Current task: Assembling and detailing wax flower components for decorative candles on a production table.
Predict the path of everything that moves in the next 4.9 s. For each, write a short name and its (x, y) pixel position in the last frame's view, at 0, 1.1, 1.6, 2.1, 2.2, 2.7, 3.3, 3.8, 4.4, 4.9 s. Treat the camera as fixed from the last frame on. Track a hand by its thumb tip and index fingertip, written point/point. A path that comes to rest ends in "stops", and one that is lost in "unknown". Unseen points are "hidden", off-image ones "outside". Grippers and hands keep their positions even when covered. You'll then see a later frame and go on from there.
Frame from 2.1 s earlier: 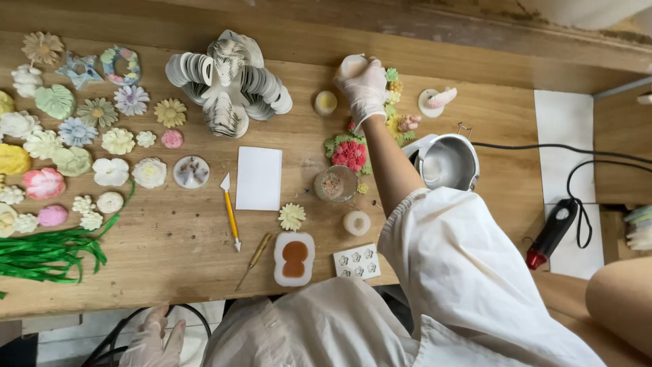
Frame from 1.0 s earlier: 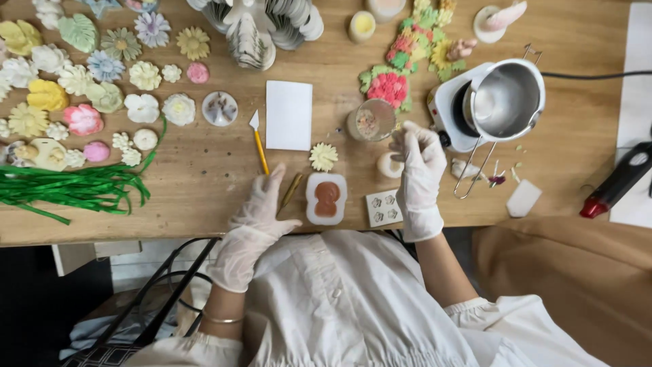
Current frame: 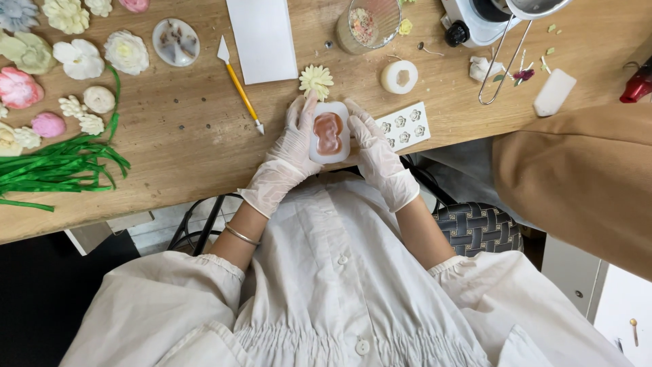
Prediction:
white silicone mold with orange wax: (328, 133) (327, 125) (317, 95) (291, 7) outside outside outside outside outside outside
left hand: (325, 156)/(309, 90) (325, 149)/(306, 82) (318, 135)/(296, 49) (295, 67)/outside (291, 44)/outside outside outside outside outside outside
right hand: (355, 118)/(347, 104) (352, 107)/(343, 94) (342, 72)/(333, 64) outside outside outside outside outside outside outside

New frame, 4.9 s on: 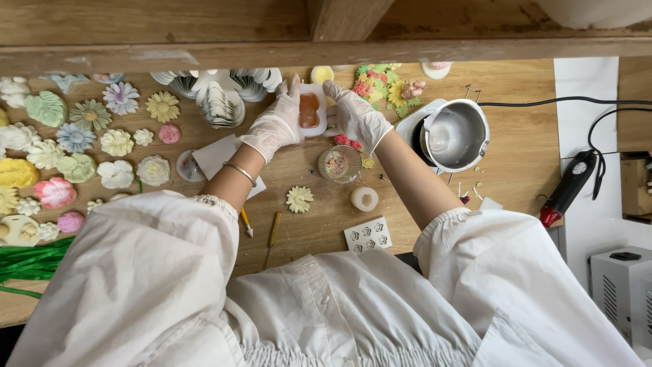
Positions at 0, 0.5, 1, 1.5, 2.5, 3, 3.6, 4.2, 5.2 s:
white silicone mold with orange wax: (310, 110) (305, 122) (304, 151) stops
clear glass with dried petals: (339, 164) (339, 164) (338, 178) (303, 247) (319, 278) stops
steel melting pot with wire handle: (454, 135) (454, 135) (454, 135) (454, 135) (454, 135) (448, 177) (422, 187) (346, 209) (334, 212)
small gold spoon: hidden hidden (469, 187) (469, 187) (469, 187) (483, 188) (472, 222) (368, 260) (378, 255)
left hand: (306, 144)/(293, 73) (303, 161)/(295, 97) (271, 291)/(266, 261) (318, 300)/(289, 240) (310, 308)/(295, 260) (479, 256)/(445, 236) (444, 256)/(432, 270) (354, 299)/(346, 311) (337, 301)/(331, 302)
right hand: (327, 82)/(317, 96) (372, 161)/(375, 144) (321, 210)/(370, 156) (290, 287)/(339, 233) (490, 214)/(516, 207) (492, 195)/(497, 185) (484, 235)/(487, 223) (385, 280)/(374, 271) (387, 266)/(385, 265)

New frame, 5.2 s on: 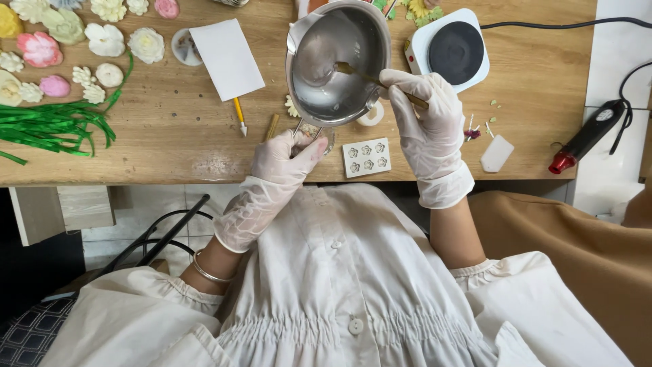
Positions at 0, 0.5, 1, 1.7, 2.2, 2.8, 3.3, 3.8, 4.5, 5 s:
steel melting pot with wire handle: (338, 63) (333, 62) (330, 65) (323, 64) (331, 63) (333, 63) (331, 58) (336, 66) (333, 66) (332, 63)
small gold spoon: (381, 83) (375, 94) (355, 107) (336, 112) (338, 103) (346, 95) (334, 101) (336, 81) (342, 89) (359, 102)
right hand: (389, 92)/(388, 85) (396, 98)/(388, 90) (382, 117)/(372, 105) (367, 123)/(354, 110) (362, 124)/(363, 103) (364, 114)/(368, 95) (346, 129)/(349, 109) (355, 112)/(356, 91) (362, 113)/(360, 93) (375, 115)/(374, 104)

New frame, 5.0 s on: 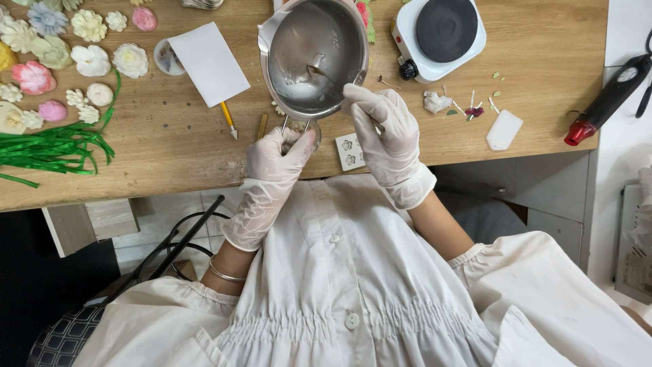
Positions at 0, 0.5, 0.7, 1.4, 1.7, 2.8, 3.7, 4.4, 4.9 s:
steel melting pot with wire handle: (314, 58) (316, 56) (315, 55) (310, 53) (316, 53) (354, 54) (350, 57) (353, 59) (367, 51)
small gold spoon: (344, 95) (339, 107) (334, 108) (320, 98) (330, 72) (382, 80) (393, 57) (396, 49) (432, 76)
left hand: (314, 134)/(307, 142) (315, 132)/(307, 141) (317, 130)/(310, 138) (315, 130)/(310, 131) (320, 131)/(316, 139) (346, 132)/(339, 141) (341, 134)/(334, 146) (343, 136)/(335, 148) (354, 125)/(344, 140)
right hand: (351, 109)/(348, 98) (360, 116)/(349, 105) (355, 118)/(342, 107) (352, 109)/(330, 96) (368, 91)/(344, 79) (411, 85)/(393, 75) (421, 58)/(402, 51) (423, 45)/(404, 42) (464, 76)/(440, 71)

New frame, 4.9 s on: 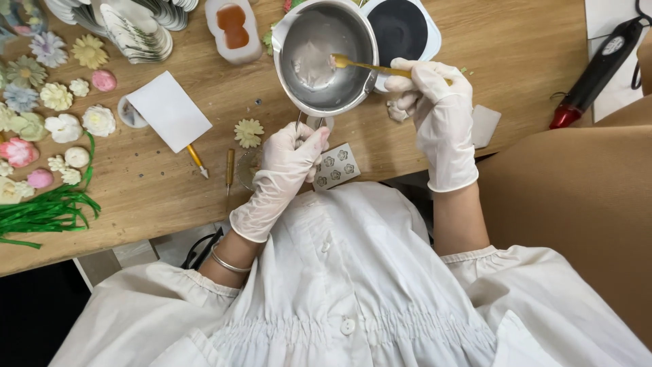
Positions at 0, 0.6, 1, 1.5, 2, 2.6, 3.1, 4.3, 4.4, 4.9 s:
steel melting pot with wire handle: (325, 57) (364, 56) (357, 55) (340, 56) (351, 50) (392, 21) (397, 21) (402, 13) stops
small gold spoon: (390, 70) (394, 64) (380, 67) (379, 80) (373, 95) (493, 49) (478, 56) (197, 152) (199, 152) (276, 140)
white paper tissue: (168, 111) (168, 111) (168, 111) (168, 111) (168, 111) (168, 111) (168, 111) (85, 146) (101, 140) (236, 125)
left hand: (326, 131)/(320, 147) (348, 133)/(340, 143) (347, 131)/(339, 144) (332, 126)/(324, 142) (339, 123)/(328, 134) (386, 83)/(376, 101) (382, 93)/(356, 73) (61, 155)/(106, 128) (103, 158)/(109, 124) (235, 126)/(233, 108)
right hand: (422, 65)/(398, 64) (423, 57)/(400, 56) (404, 61)/(388, 57) (400, 75)/(385, 73) (405, 89)/(384, 88) (538, 59)/(515, 49) (528, 65)/(503, 57) (227, 155)/(215, 147) (226, 156)/(216, 147) (289, 139)/(278, 131)

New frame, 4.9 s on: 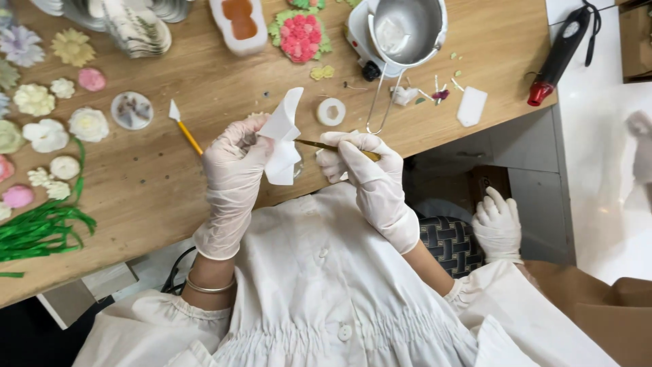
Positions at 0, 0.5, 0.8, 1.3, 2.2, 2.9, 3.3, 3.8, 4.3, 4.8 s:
steel melting pot with wire handle: (407, 25) (407, 25) (407, 25) (412, 27) (416, 24) (418, 27) stops
small gold spoon: (331, 148) (472, 33) (463, 14) (462, 19) (470, 21) (482, 24) (464, 57) (447, 61) (451, 59) (446, 52)
white paper tissue: (281, 136) (343, 80) (415, 131) (415, 119) stops
left hand: (270, 137)/(267, 119) (341, 83)/(338, 75) (411, 127)/(407, 116) (415, 117)/(415, 107) stops
right hand: (347, 145)/(331, 138) (483, 39)/(478, 25) (475, 11)/(467, 5) (480, 11)/(476, 8) (492, 13)/(486, 10) (499, 19)/(495, 18) (482, 59)/(473, 54) (472, 59)/(458, 58) (476, 59)/(460, 54) (474, 52)/(457, 48)

